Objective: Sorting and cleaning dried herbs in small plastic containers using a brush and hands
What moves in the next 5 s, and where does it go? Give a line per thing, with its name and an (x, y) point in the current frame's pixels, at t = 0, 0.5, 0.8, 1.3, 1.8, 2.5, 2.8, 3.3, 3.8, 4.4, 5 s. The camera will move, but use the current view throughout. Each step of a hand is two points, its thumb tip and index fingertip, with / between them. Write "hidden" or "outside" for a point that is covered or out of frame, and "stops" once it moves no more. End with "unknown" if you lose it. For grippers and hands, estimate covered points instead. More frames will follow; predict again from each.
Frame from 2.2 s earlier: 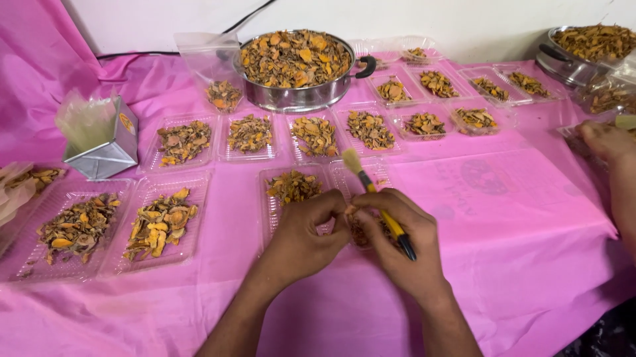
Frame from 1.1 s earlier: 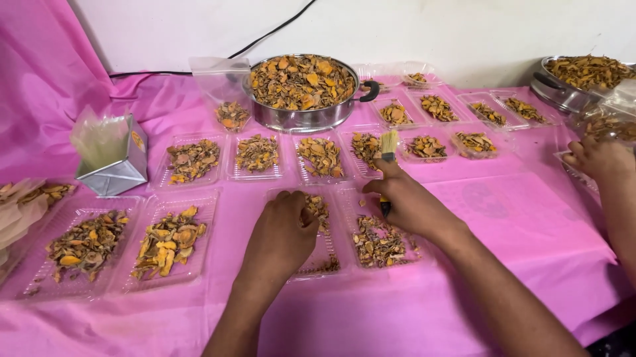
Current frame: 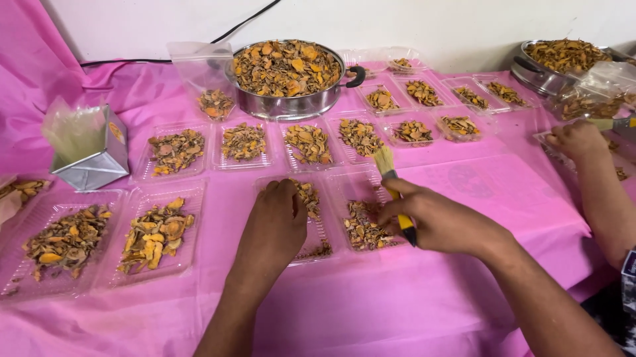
yellow-handled brush: (396, 195) (396, 191) (377, 197) (369, 206) (412, 256) (368, 261) (380, 221) (381, 227) (377, 233) (398, 261) (413, 239)
small dried herb piece: hidden (358, 209) (347, 207) (339, 209) (328, 204) (321, 201) (341, 215) (351, 215) (348, 224) (329, 207) hidden
left hand: (298, 204)/(296, 210) (344, 219)/(352, 214) (342, 217)/(348, 219) (332, 219)/(335, 222) (315, 222)/(311, 225) (316, 213)/(313, 219) (334, 224)/(331, 233) (346, 220)/(352, 229) (345, 230)/(343, 237) (323, 217)/(324, 227) (308, 203)/(310, 203)
right hand: (391, 235)/(381, 230) (367, 220)/(369, 212) (352, 214)/(351, 209) (344, 214)/(350, 207) (413, 249)/(395, 231) (362, 259)/(350, 249) (359, 226)/(353, 206) (368, 231)/(358, 223) (368, 237)/(352, 231) (391, 261)/(366, 249) (413, 249)/(385, 230)

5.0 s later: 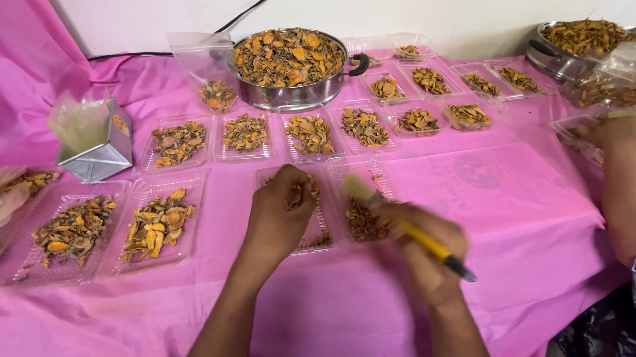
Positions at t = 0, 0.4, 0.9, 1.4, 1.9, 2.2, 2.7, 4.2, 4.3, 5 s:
yellow-handled brush: (408, 227) (414, 198) (379, 205) (358, 197) (371, 190) (363, 199) (374, 186) (403, 193) (402, 194) (400, 208)
left hand: (307, 192)/(308, 192) (301, 191)/(305, 193) (346, 244)/(335, 232) (342, 239)/(333, 225) (335, 214)/(329, 218) (368, 251)/(358, 262) unknown
right hand: (407, 237)/(381, 218) (399, 219)/(386, 211) (374, 231)/(351, 220) (363, 227)/(342, 218) (352, 218)/(344, 201) (344, 224)/(337, 212) (354, 197)/(343, 192) (378, 217)/(377, 212) (378, 217)/(377, 211) (364, 213)/(371, 203)

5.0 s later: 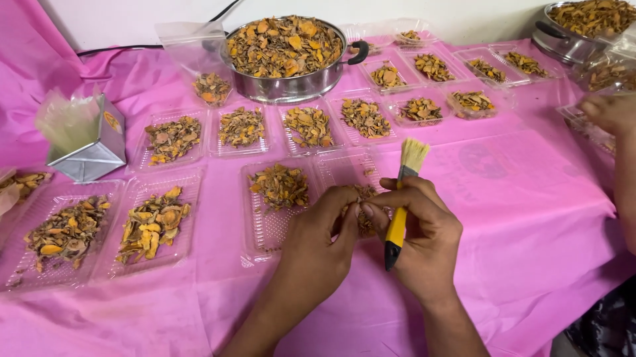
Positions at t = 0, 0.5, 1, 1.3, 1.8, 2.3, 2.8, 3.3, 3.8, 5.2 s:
yellow-handled brush: (402, 203) (406, 251) (423, 264) (417, 234) (398, 216) (395, 221) (540, 254) (529, 266) (447, 275) (421, 256)
small dried herb piece: (360, 202) (341, 194) (344, 193) (347, 196) (362, 213) (361, 220) (340, 202) (371, 263) hidden hidden
left hand: (356, 212)/(359, 209) (341, 201)/(344, 204) (338, 202)/(342, 204) (345, 205)/(344, 211) (359, 219)/(360, 220) (357, 233)/(355, 237) (338, 217)/(331, 222) (364, 263)/(364, 270) (378, 299)/(373, 309) (326, 208)/(326, 212)
right hand: (365, 210)/(372, 199) (405, 236)/(386, 223) (416, 246)/(395, 232) (403, 224)/(390, 208) (370, 221)/(370, 214) (366, 224)/(368, 213) (538, 265)/(568, 229) (532, 281)/(550, 246) (437, 277)/(437, 250) (402, 255)/(390, 236)

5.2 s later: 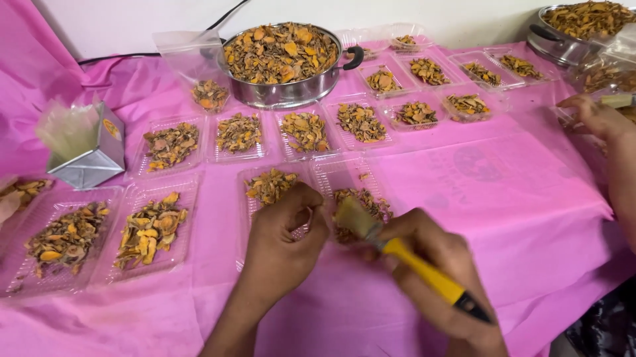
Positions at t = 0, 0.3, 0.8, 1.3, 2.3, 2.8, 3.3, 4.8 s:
yellow-handled brush: (410, 260) (416, 205) (372, 197) (395, 200) (414, 225) (370, 264) (376, 222) (379, 215)
small dried herb piece: hidden hidden hidden hidden (329, 209) (308, 197) (321, 207) (344, 221)
left hand: (318, 213)/(318, 217) (281, 196)/(275, 211) (277, 193)/(285, 199) (328, 217)/(331, 219) (326, 222)/(324, 223) (301, 213)/(298, 217) (313, 218)/(315, 223) (340, 227)/(338, 231)
right hand: (392, 259)/(380, 240) (398, 207)/(380, 207) (353, 218)/(347, 215) (359, 206)/(355, 202) (387, 220)/(383, 222) (378, 260)/(350, 243) (367, 231)/(347, 220) (348, 223)/(348, 218)

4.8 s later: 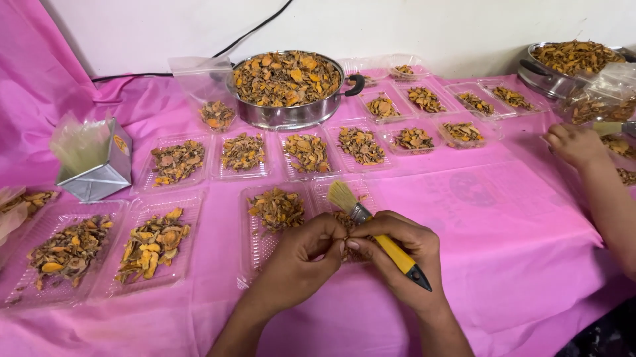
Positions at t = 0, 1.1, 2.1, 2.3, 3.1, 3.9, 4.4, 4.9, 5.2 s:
yellow-handled brush: (381, 236) (402, 259) (426, 228) (413, 222) (404, 213) (394, 199) (395, 198) (373, 206) (363, 215)
left hand: (342, 246)/(341, 250) (281, 215)/(280, 226) (299, 223)/(291, 230) (347, 250)/(334, 253) (345, 243)/(340, 242) (338, 239)/(333, 239) (337, 239)/(330, 241) (331, 235)/(321, 242) (332, 239)/(323, 243)
right hand: (351, 243)/(351, 238) (382, 256)/(375, 237) (404, 226)/(393, 214) (410, 242)/(373, 231) (378, 236)/(380, 234) (383, 228)/(372, 218) (389, 229)/(376, 227) (361, 238)/(349, 228) (345, 245)/(343, 240)

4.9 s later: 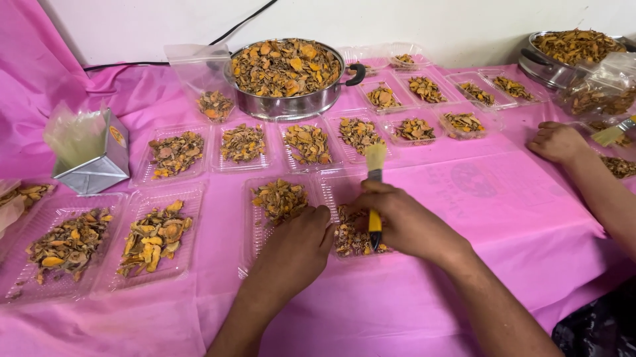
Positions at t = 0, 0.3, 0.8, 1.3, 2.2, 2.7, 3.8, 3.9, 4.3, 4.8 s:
yellow-handled brush: (375, 196) (365, 206) (356, 210) (354, 212) (345, 206) (347, 206) (378, 208) (377, 210) (400, 225) (389, 250)
small dried herb piece: hidden hidden hidden hidden hidden hidden (344, 222) (343, 224) (331, 216) (330, 213)
left hand: (333, 226)/(322, 233) (333, 230)/(324, 234) (334, 228)/(326, 234) (335, 226)/(327, 232) (331, 227)/(326, 233) (330, 225)/(323, 234) (340, 230)/(341, 233) (337, 231)/(337, 235) (322, 224)/(320, 232) (323, 222)/(324, 230)
right hand: (362, 229)/(350, 219) (346, 236)/(344, 231) (347, 240)/(343, 238) (341, 241)/(345, 239) (357, 237)/(352, 242) (357, 233)/(346, 239) (346, 223)/(350, 227) (349, 222)/(352, 226) (388, 224)/(387, 204) (395, 278)/(370, 241)

